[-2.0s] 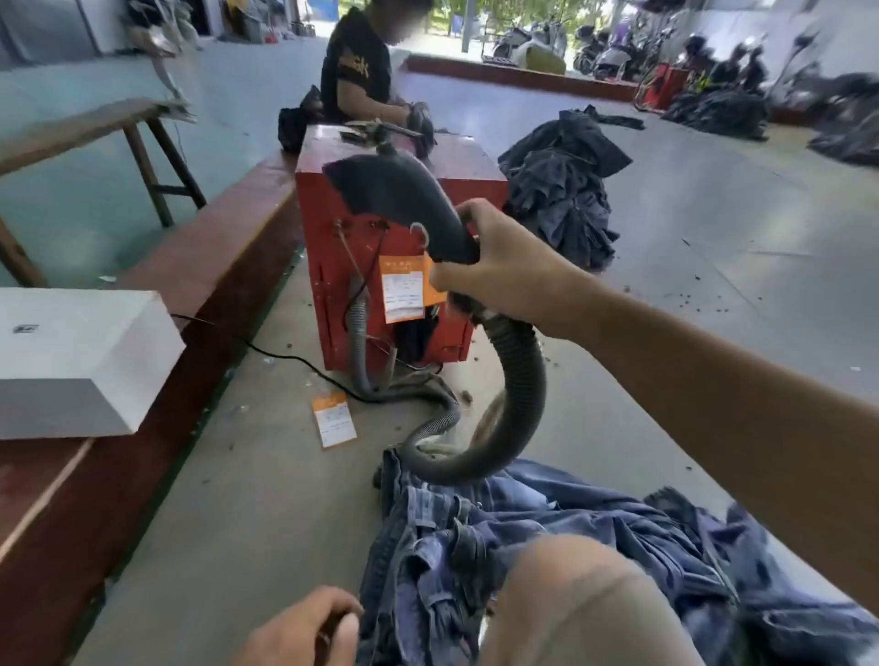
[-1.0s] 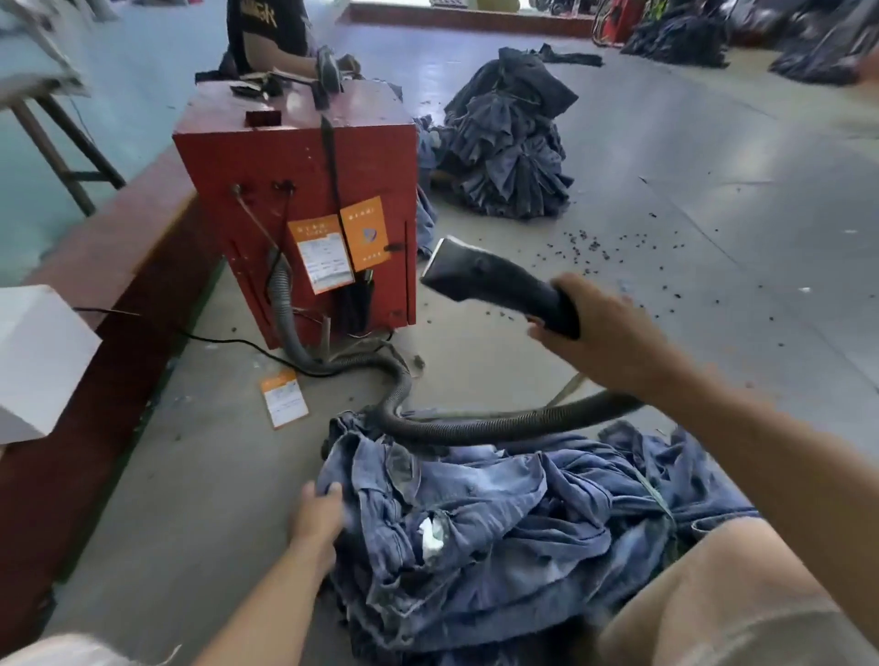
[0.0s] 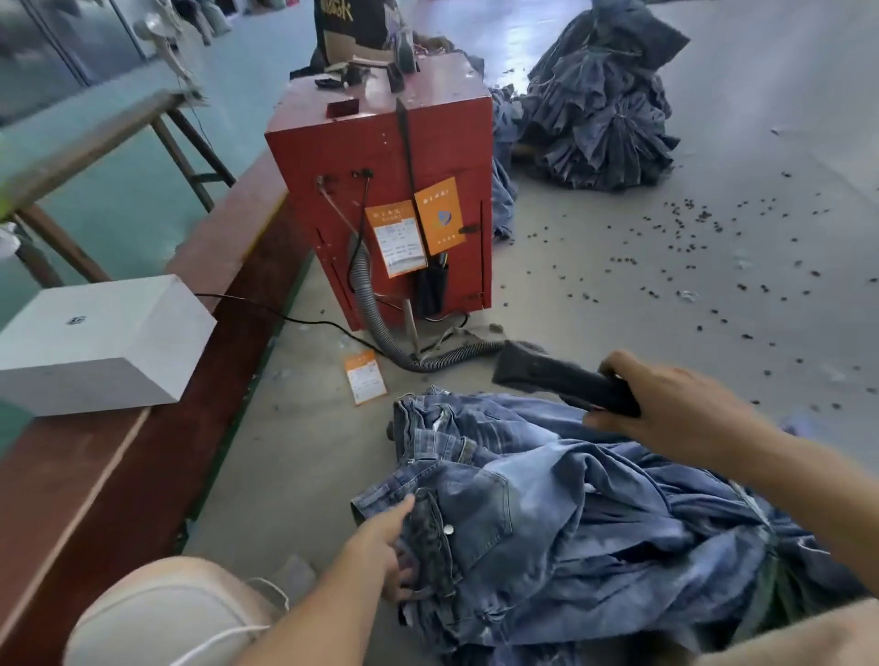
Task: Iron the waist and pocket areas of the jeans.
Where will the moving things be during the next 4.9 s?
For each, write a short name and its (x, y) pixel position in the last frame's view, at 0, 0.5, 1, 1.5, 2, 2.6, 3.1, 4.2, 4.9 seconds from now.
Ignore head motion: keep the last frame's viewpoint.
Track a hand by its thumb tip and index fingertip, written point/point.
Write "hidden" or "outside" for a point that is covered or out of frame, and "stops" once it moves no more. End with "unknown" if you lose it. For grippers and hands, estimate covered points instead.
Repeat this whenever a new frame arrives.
black handheld nozzle with ribbed hose: (570, 380) (588, 354) (525, 444) (529, 418) (529, 435) (516, 422) (496, 444) (516, 452) (533, 444)
blue denim jeans: (515, 529) (523, 464) (482, 490) (483, 481) (491, 492) (489, 493) (488, 510) (490, 519) (497, 513)
left hand: (426, 496)/(425, 536) (398, 355)/(431, 398) (395, 434)/(411, 426) (413, 415)/(428, 419) (414, 414)/(437, 415) (426, 424)/(452, 426) (426, 425)/(449, 424) (429, 446)/(458, 445) (441, 456)/(461, 451)
right hand: (582, 418)/(606, 387) (588, 406)/(600, 378) (545, 496)/(552, 458) (531, 468)/(552, 451) (532, 480)/(546, 470) (507, 462)/(527, 462) (492, 480)/(517, 480) (515, 482)/(535, 484) (533, 471)/(546, 474)

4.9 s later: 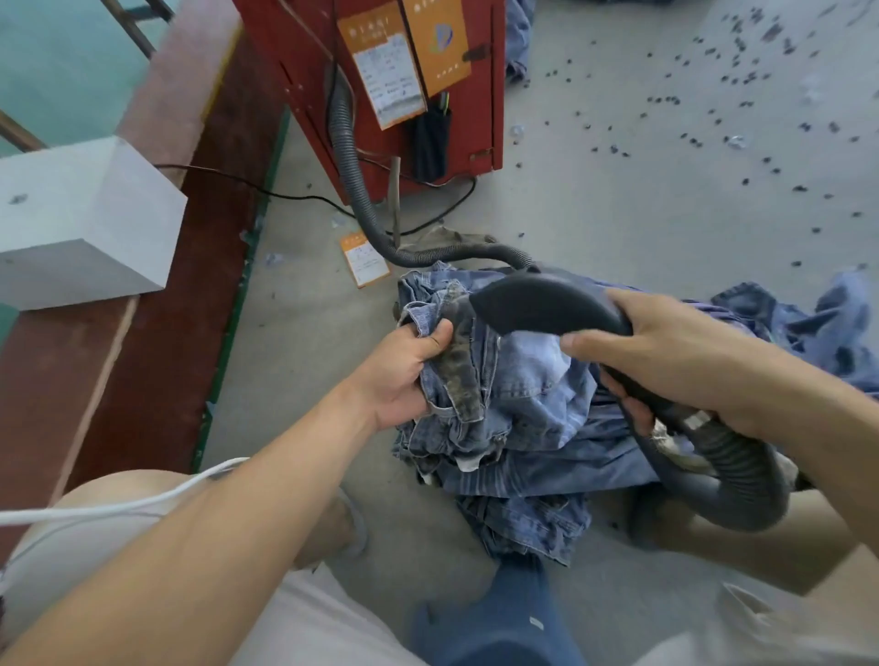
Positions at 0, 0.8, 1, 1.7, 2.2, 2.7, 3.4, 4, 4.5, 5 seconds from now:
black handheld nozzle with ribbed hose: (563, 308) (549, 293) (567, 302) (568, 288) (592, 270) (555, 296) (576, 269) (554, 283) (548, 264) (630, 166)
blue denim jeans: (515, 384) (511, 385) (512, 377) (505, 366) (500, 353) (497, 358) (506, 346) (503, 346) (506, 342) (511, 350)
left hand: (454, 329)/(475, 324) (458, 350)/(478, 333) (446, 318)/(468, 312) (422, 291)/(479, 309) (417, 275)/(461, 290) (413, 258)/(474, 272) (412, 263)/(478, 273) (415, 258)/(482, 269) (424, 268)/(480, 273) (429, 268)/(494, 287)
right hand: (562, 338)/(577, 341) (551, 327)/(567, 328) (567, 338)/(585, 334) (567, 326)/(584, 325) (582, 306)/(599, 307) (554, 332)/(573, 327) (572, 312)/(592, 310) (550, 321)/(567, 317) (554, 302)/(574, 310) (604, 193)/(621, 206)

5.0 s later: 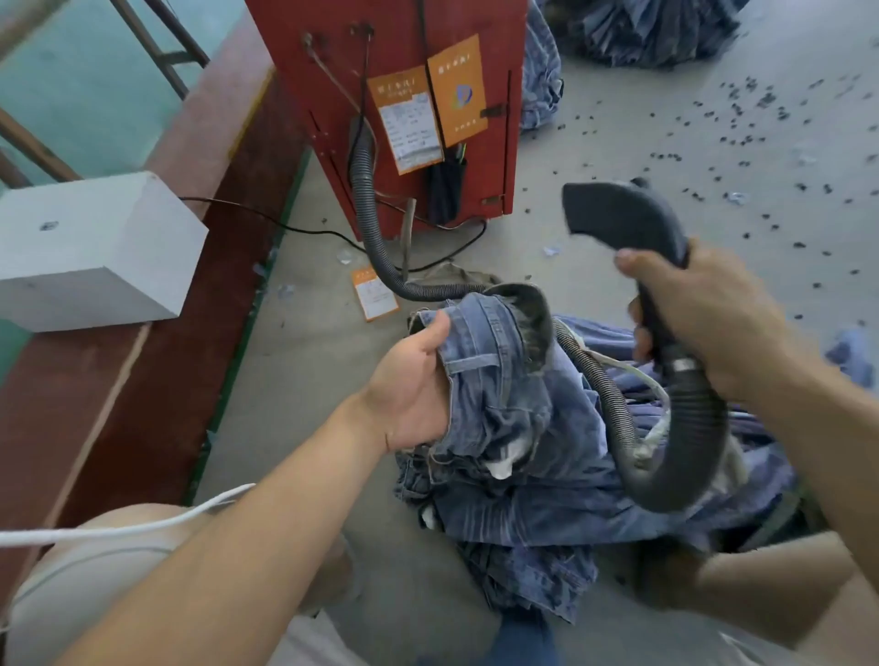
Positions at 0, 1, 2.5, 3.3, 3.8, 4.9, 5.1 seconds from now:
black handheld nozzle with ribbed hose: (646, 231) (660, 286) (577, 306) (573, 338) (566, 300) (618, 340) (591, 363)
left hand: (446, 314)/(508, 335) (425, 294)/(488, 315) (461, 290)/(520, 299) (447, 286)/(521, 299) (446, 285)/(524, 303) (451, 309)/(469, 305) (447, 300)/(466, 296)
right hand: (620, 254)/(637, 267) (651, 327)/(653, 329) (570, 339)/(592, 340) (566, 374)/(584, 371) (559, 336)/(581, 335) (613, 373)/(629, 369) (590, 393)/(599, 385)

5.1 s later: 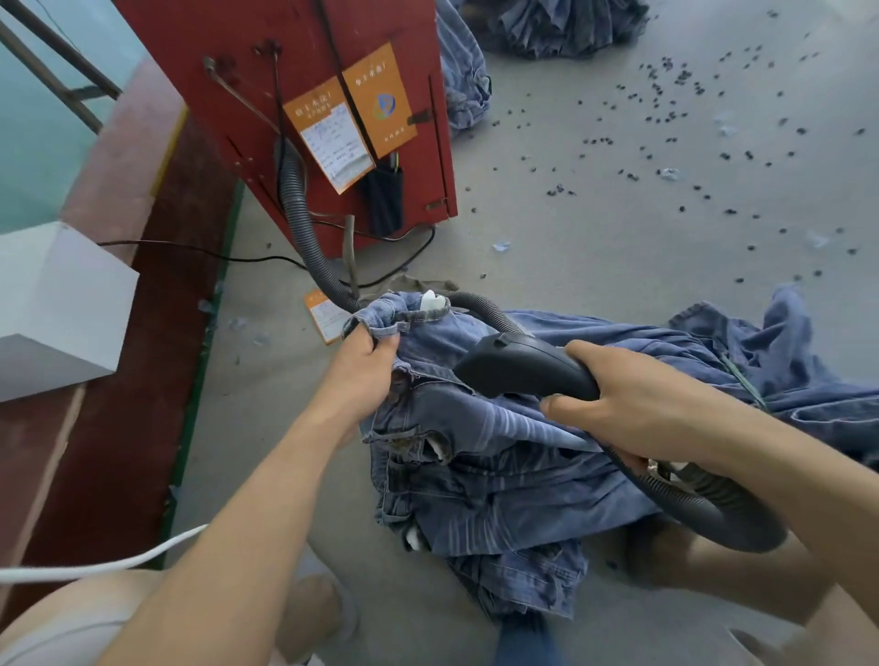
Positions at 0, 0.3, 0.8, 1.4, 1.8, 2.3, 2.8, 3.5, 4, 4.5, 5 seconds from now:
black handheld nozzle with ribbed hose: (538, 368) (528, 360) (563, 358) (531, 363) (548, 324) (548, 329) (519, 316) (514, 338) (493, 363) (540, 305) (513, 356)
blue denim jeans: (474, 409) (471, 404) (475, 393) (466, 406) (467, 394) (474, 390) (483, 397) (479, 402) (470, 413) (485, 385) (481, 404)
left hand: (392, 320)/(410, 313) (381, 345)/(395, 338) (391, 352)/(413, 353) (390, 341)/(422, 351) (414, 381)/(431, 369) (431, 393)/(435, 358) (424, 366)/(447, 351) (443, 355)/(449, 350) (400, 344)/(416, 339) (381, 319)/(447, 339) (371, 309)/(438, 312)
right hand: (542, 398)/(549, 389) (529, 384)/(543, 393) (550, 371)/(558, 387) (532, 397)/(544, 394) (542, 361)/(562, 367) (539, 373)/(560, 376) (517, 364)/(537, 355) (515, 379)/(538, 374) (493, 397)/(511, 390) (534, 341)/(552, 343) (513, 395)/(532, 393)

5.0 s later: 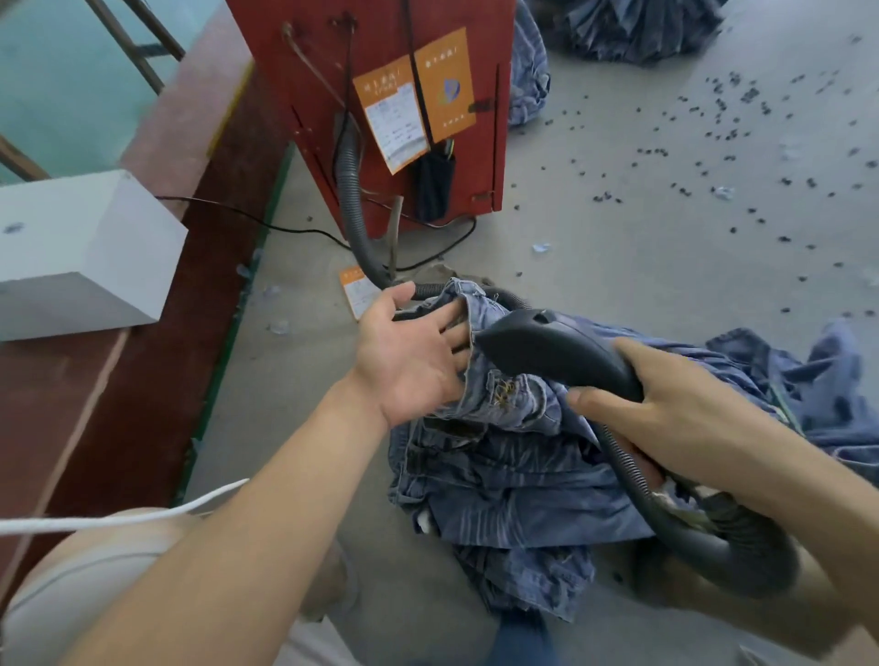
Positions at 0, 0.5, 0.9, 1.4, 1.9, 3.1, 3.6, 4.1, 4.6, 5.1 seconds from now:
black handheld nozzle with ribbed hose: (570, 350) (575, 327) (577, 338) (583, 297) (613, 318) (571, 344) (609, 258) (607, 278) (605, 296) (637, 276)
blue denim jeans: (522, 395) (524, 387) (520, 385) (534, 378) (523, 384) (523, 397) (520, 400) (518, 403) (534, 403) (529, 405)
left hand: (425, 288)/(488, 299) (472, 353)/(499, 339) (471, 344)/(499, 330) (475, 346)/(504, 340) (461, 334)/(500, 337) (442, 293)/(521, 300) (513, 341)/(546, 337) (545, 329)/(538, 336) (554, 339)/(543, 332) (537, 346)/(538, 335)
right hand: (566, 389)/(586, 389) (572, 361)/(586, 364) (581, 371)/(596, 374) (581, 333)/(594, 339) (608, 362)/(615, 359) (568, 385)/(590, 382) (593, 305)/(626, 311) unknown

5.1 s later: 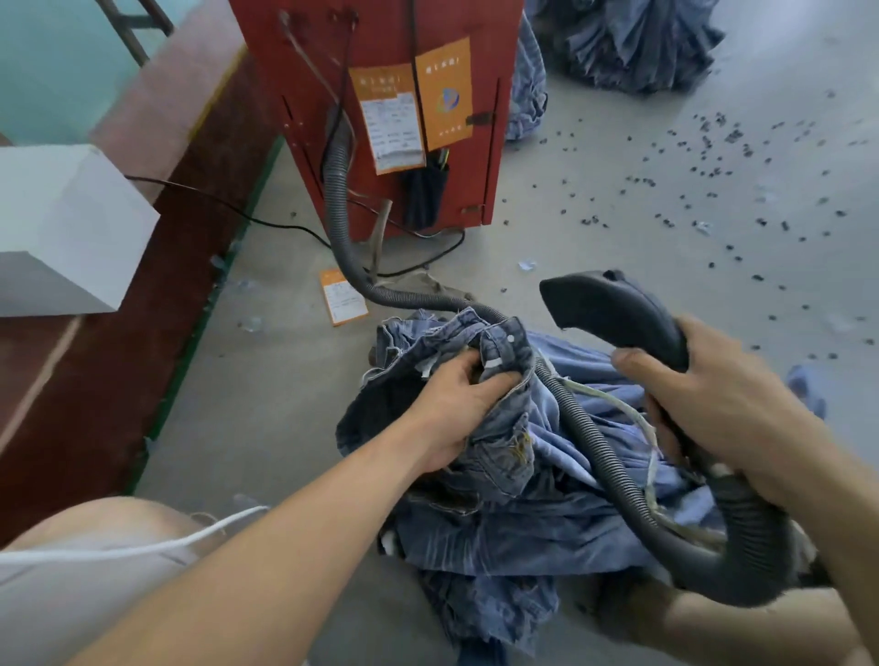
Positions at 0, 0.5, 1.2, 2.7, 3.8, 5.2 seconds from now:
black handheld nozzle with ribbed hose: (629, 313) (612, 361) (574, 340) (573, 346) (667, 324) (569, 335)
blue denim jeans: (508, 433) (503, 435) (507, 444) (520, 460) (489, 415) (498, 415)
left hand: (521, 372)/(522, 361) (518, 373)/(520, 365) (520, 404)/(523, 382) (498, 445)/(512, 447) (471, 355)/(475, 347) (473, 343)/(501, 377)
right hand: (616, 353)/(631, 358) (601, 414)/(623, 406) (574, 384)/(595, 382) (580, 386)/(586, 381) (650, 365)/(666, 367) (561, 370)/(577, 376)

